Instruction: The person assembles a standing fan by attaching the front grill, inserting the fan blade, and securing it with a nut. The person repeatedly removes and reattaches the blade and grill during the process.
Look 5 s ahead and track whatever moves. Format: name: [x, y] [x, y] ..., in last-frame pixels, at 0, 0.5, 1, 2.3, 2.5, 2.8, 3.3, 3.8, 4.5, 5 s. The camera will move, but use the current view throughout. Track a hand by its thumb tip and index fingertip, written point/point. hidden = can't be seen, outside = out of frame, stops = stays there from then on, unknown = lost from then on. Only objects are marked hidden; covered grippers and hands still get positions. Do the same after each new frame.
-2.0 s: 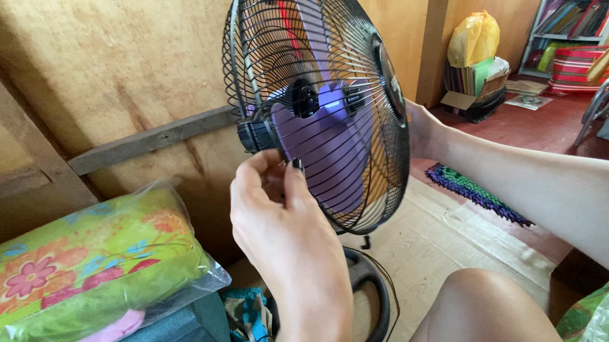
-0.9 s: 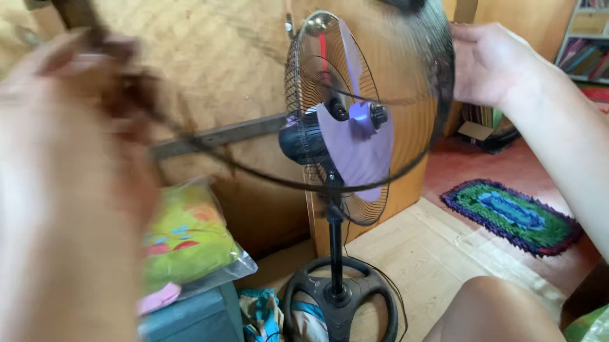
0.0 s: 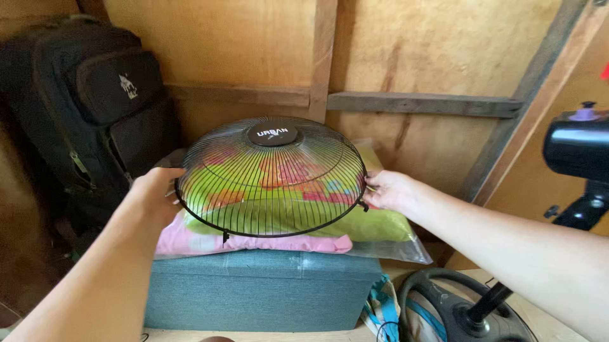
left hand: [180, 170]/[181, 169] [200, 177]/[188, 173] [436, 106]/[420, 99] outside outside outside outside outside outside outside
right hand: [368, 180]/[364, 174] [366, 178]/[362, 177] outside/[580, 97] outside outside outside outside outside outside outside

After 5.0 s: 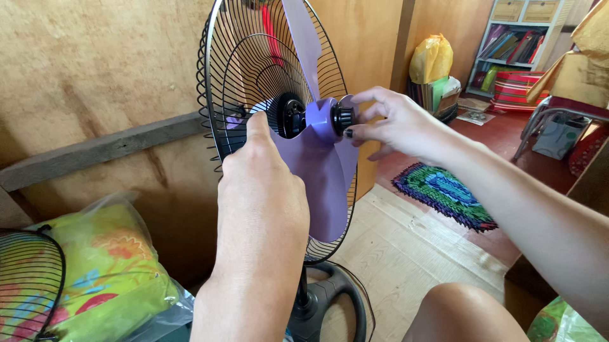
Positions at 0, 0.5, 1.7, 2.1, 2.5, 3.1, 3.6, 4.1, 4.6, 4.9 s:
black fan blade nut: [343, 118] [362, 86] hidden hidden hidden outside outside hidden hidden hidden
purple three-blade fan propeller: [322, 123] [322, 123] [322, 123] [322, 123] [322, 123] [322, 123] [322, 123] [322, 123] [334, 120] [341, 121]
black standing fan body with rear grill: [278, 122] [278, 122] [278, 122] [278, 122] [278, 122] [278, 122] [278, 122] [278, 122] [280, 137] [287, 136]
left hand: [269, 173]/[256, 119] [287, 155]/[282, 137] unknown
right hand: [355, 124]/[348, 111] [378, 82]/[363, 92] unknown

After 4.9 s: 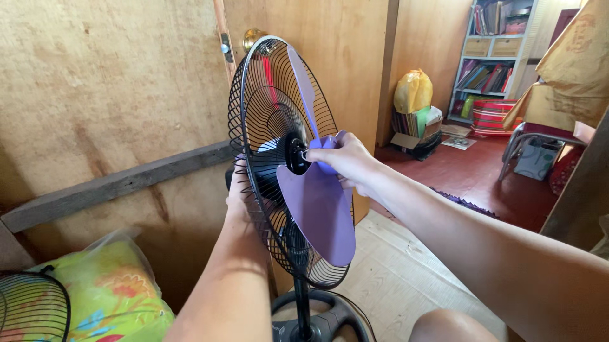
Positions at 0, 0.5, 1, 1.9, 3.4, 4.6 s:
purple three-blade fan propeller: [325, 157] [328, 160] [333, 160] [354, 164] [344, 160] [332, 156]
black standing fan body with rear grill: [276, 171] [275, 173] [277, 172] [293, 171] [286, 169] [273, 171]
left hand: [243, 155]/[262, 161] [249, 153]/[256, 168] [251, 151]/[253, 165] [266, 154]/[251, 174] [263, 154]/[243, 176] [236, 145]/[263, 162]
right hand: [308, 156]/[324, 150] [316, 161]/[329, 155] [316, 163]/[324, 158] [342, 166]/[356, 159] [344, 164]/[344, 148] [319, 160]/[341, 137]

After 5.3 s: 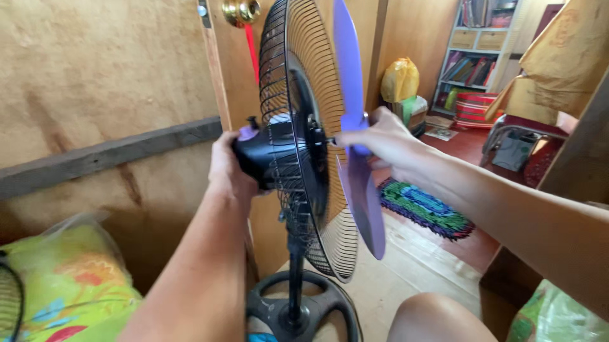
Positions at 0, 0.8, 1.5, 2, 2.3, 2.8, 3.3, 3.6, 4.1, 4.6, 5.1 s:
purple three-blade fan propeller: [355, 136] [343, 146] [517, 80] [468, 141] [475, 142] [419, 153] [380, 142] [361, 148] [209, 214] [121, 255] [97, 230]
black standing fan body with rear grill: [284, 154] [284, 158] [223, 153] [276, 153] [275, 157] [262, 172] stops
left hand: [240, 132]/[258, 134] [255, 130]/[287, 130] [256, 116]/[267, 115] [250, 133]/[268, 132] [225, 153]/[222, 174] [239, 126]/[234, 131] unknown
right hand: [339, 141]/[364, 127] [327, 153]/[352, 129] [474, 82]/[487, 73] [441, 128]/[440, 142] [452, 122]/[443, 137] [403, 143]/[396, 150] [347, 172]/[370, 137] [302, 176]/[380, 106] [431, 133]/[418, 92] [399, 182]/[352, 126] [343, 195]/[329, 141]

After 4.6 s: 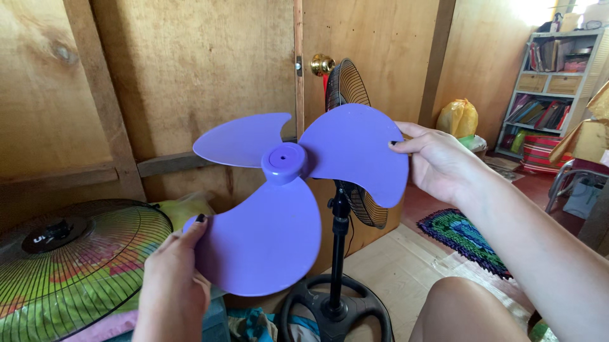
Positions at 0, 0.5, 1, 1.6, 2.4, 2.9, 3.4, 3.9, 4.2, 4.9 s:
purple three-blade fan propeller: [284, 162] [267, 159] [259, 198] [223, 204] [188, 245] [242, 62] [454, 94] [399, 136] [387, 136] [390, 134]
black standing fan body with rear grill: [344, 195] [344, 195] [344, 195] [344, 195] [344, 195] [344, 195] [344, 195] [344, 195] [328, 138] [327, 143]
left hand: [193, 225]/[200, 223] [182, 216]/[184, 217] [160, 209]/[170, 212] [87, 168]/[90, 155] [5, 174]/[56, 237] outside [236, 146]/[240, 149] [297, 141]/[287, 148] [306, 133]/[319, 142] [308, 133]/[317, 138]
right hand: [392, 145]/[377, 125] [370, 152]/[367, 132] [367, 162]/[358, 155] [360, 157]/[342, 157] [197, 250]/[212, 220] [212, 55]/[211, 24] [434, 100]/[427, 97] [403, 140]/[396, 127] [391, 142]/[389, 123] [393, 138]/[391, 120]

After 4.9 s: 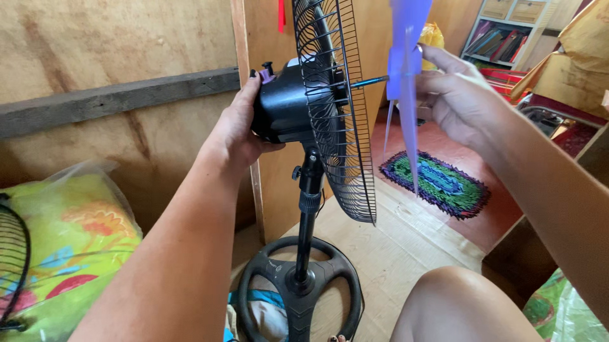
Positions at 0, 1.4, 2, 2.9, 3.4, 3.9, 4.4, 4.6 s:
purple three-blade fan propeller: [403, 74] [379, 84] [366, 85] [371, 83] [371, 83] [371, 83] hidden hidden
left hand: [254, 73]/[270, 82] [260, 70]/[266, 72] [240, 77]/[238, 101] unknown
right hand: [408, 81]/[401, 46] [378, 85]/[370, 58] [373, 103]/[389, 66] [555, 63]/[450, 106] [252, 149]/[191, 187] outside [11, 263]/outside [43, 265]/[19, 282]

